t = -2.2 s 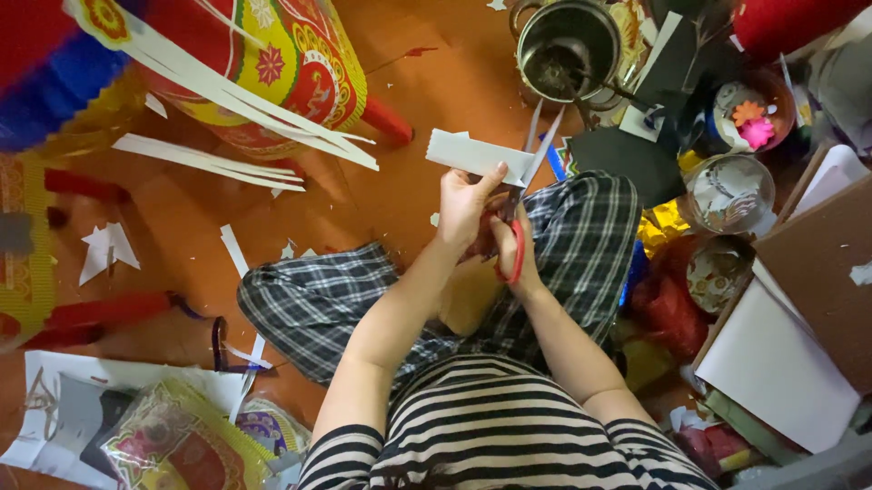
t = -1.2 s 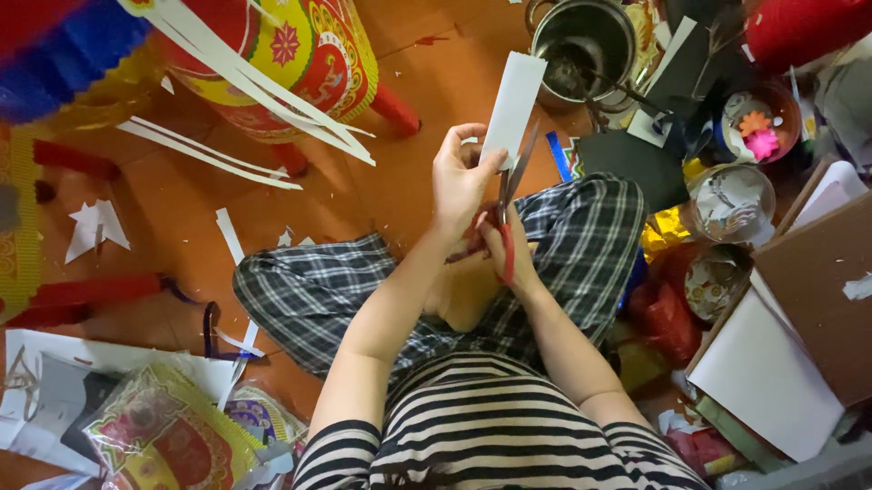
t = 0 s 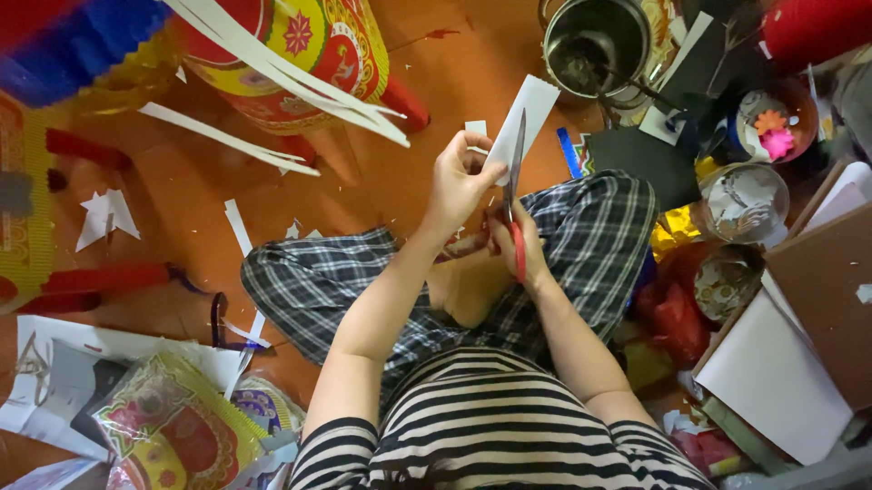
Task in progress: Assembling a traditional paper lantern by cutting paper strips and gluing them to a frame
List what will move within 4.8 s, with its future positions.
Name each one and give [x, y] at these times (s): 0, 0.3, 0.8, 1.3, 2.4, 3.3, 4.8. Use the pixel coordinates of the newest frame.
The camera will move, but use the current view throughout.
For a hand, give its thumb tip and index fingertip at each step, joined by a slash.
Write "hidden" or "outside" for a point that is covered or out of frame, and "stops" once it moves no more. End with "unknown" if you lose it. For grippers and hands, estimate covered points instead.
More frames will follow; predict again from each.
red-handled scissors: [510, 199] [505, 203] [506, 209] [502, 212] [493, 206] [500, 207] [516, 102]
folded white paper with shaped edge: [520, 128] [512, 136] [505, 147] [498, 157] [485, 180] [486, 182] [480, 101]
left hand: [506, 168]/[493, 147] [502, 173]/[495, 151] [504, 160]/[501, 163] [500, 148]/[492, 152] [487, 168]/[480, 168] [493, 168]/[489, 163] [488, 92]/[483, 90]
right hand: [491, 222]/[488, 218] [490, 233]/[487, 231] [487, 230]/[482, 224] [483, 224]/[479, 218] [477, 241]/[474, 234] [485, 226]/[482, 214] [500, 121]/[498, 115]

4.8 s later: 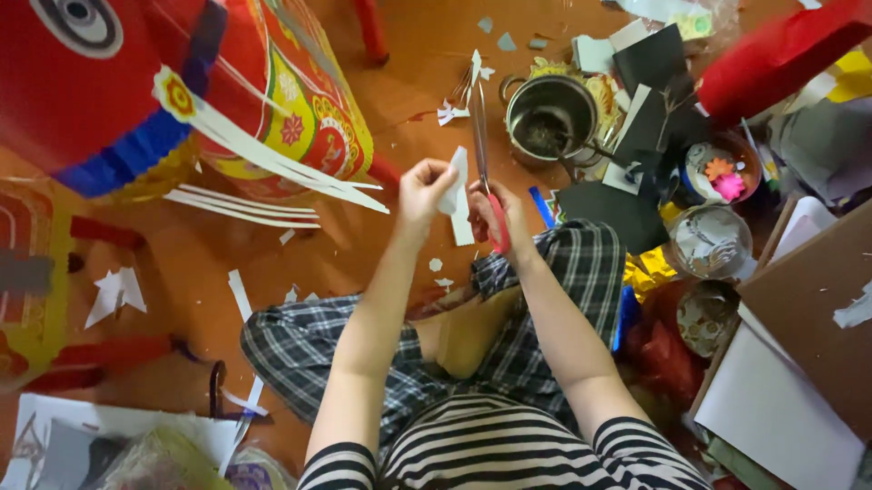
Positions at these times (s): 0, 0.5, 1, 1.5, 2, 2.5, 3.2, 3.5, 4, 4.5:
red-handled scissors: [485, 180] [467, 211] [468, 213] [466, 211] [467, 209] [470, 205] stops
folded white paper with shaped edge: [455, 180] [446, 178] [449, 180] [446, 179] [450, 184] [452, 171] [459, 172] [457, 169] [457, 172] [462, 162]
right hand: [473, 196]/[471, 191] [462, 233]/[453, 216] [457, 234]/[454, 228] [453, 236]/[448, 219] [459, 234]/[453, 220] [457, 228]/[452, 212] [460, 228]/[455, 217] [453, 220]/[453, 209] [460, 232]/[455, 222] [459, 221]/[457, 206]

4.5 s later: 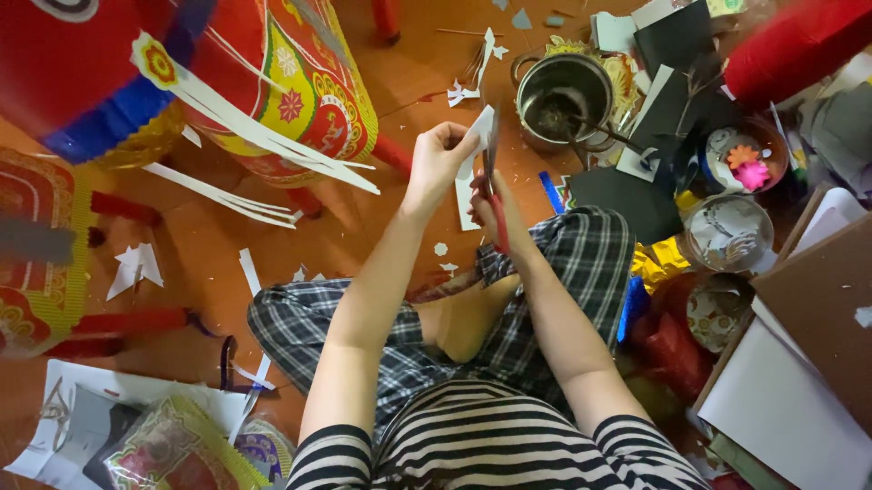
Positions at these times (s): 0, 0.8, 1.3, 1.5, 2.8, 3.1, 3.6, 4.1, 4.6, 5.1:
folded white paper with shaped edge: [480, 136] [480, 133] [480, 140] [480, 139] [479, 133] [479, 138] [480, 136] [472, 113] [479, 110] [480, 108]

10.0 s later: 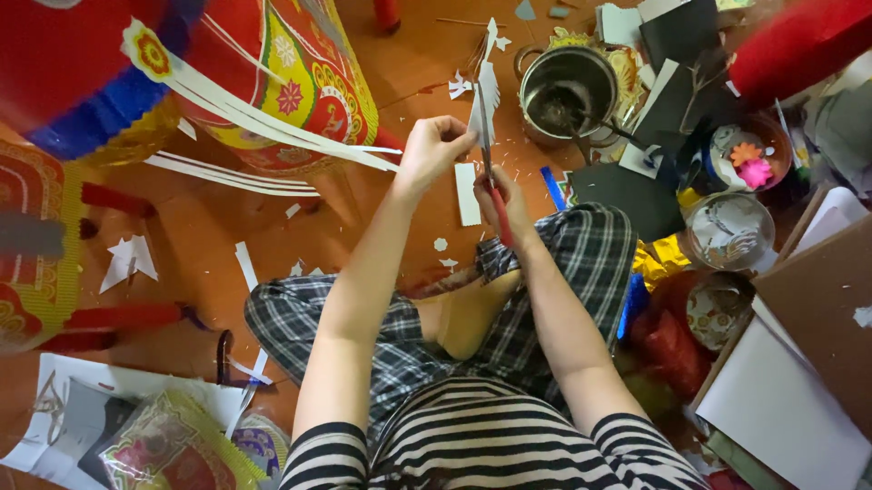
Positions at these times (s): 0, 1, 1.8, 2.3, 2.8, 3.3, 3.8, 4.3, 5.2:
red-handled scissors: [488, 167] [487, 170] [488, 170] [486, 168] [485, 167] [486, 169] [517, 180] [540, 162] [540, 162]
folded white paper with shaped edge: [484, 102] [485, 105] [483, 103] [489, 110] [488, 111] [491, 115] [449, 189] [449, 189] [437, 218]
rectangular white paper strip: [467, 195] [467, 195] [467, 195] [467, 195] [467, 195] [467, 195] [467, 195] [480, 178] [528, 164]
left hand: [476, 140]/[472, 139] [481, 139]/[480, 141] [475, 138]/[474, 139] [482, 146]/[481, 144] [477, 143]/[476, 141] [477, 144]/[476, 141] [444, 191]/[440, 188] [437, 232]/[434, 229] [414, 224]/[411, 226]
right hand: [476, 191]/[475, 185] [472, 189]/[470, 179] [473, 191]/[470, 179] [473, 183]/[471, 182] [470, 188]/[467, 179] [473, 192]/[473, 189] [504, 189]/[517, 182] [482, 204]/[478, 201] [502, 200]/[501, 189]

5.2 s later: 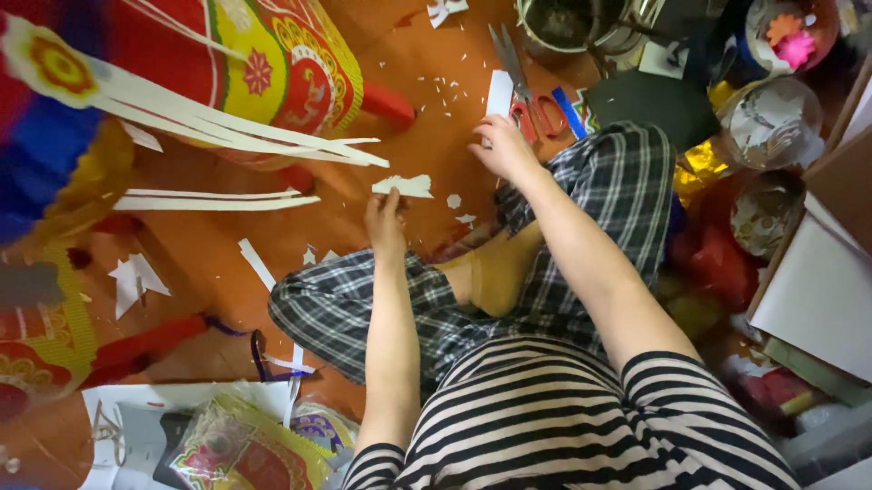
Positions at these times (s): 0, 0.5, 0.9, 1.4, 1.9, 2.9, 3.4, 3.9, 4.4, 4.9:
red-handled scissors: [522, 90] [517, 91] [493, 116] [477, 111] [478, 119] [471, 113] [469, 115] [471, 116] [484, 119] [476, 118]
folded white paper with shaped edge: [403, 186] [419, 177] [414, 16] [473, 43] [476, 49] [515, 61] [513, 55] [507, 64] [465, 14] [461, 68]
left hand: [394, 187]/[391, 189] [413, 167]/[404, 165] [409, 41]/[396, 42] [452, 71]/[439, 69] [445, 67]/[435, 68] [452, 72]/[447, 71] [448, 75]/[445, 77] [451, 72]/[445, 75] [434, 37]/[431, 34] [451, 78]/[450, 73]
right hand: [483, 143]/[480, 130] [504, 111]/[519, 83] [479, 130]/[475, 125] [466, 138]/[464, 125] [462, 143]/[458, 127] [460, 133]/[457, 119] [458, 138]/[453, 124] [462, 144]/[454, 130] [474, 140]/[472, 126] [470, 146]/[463, 126]

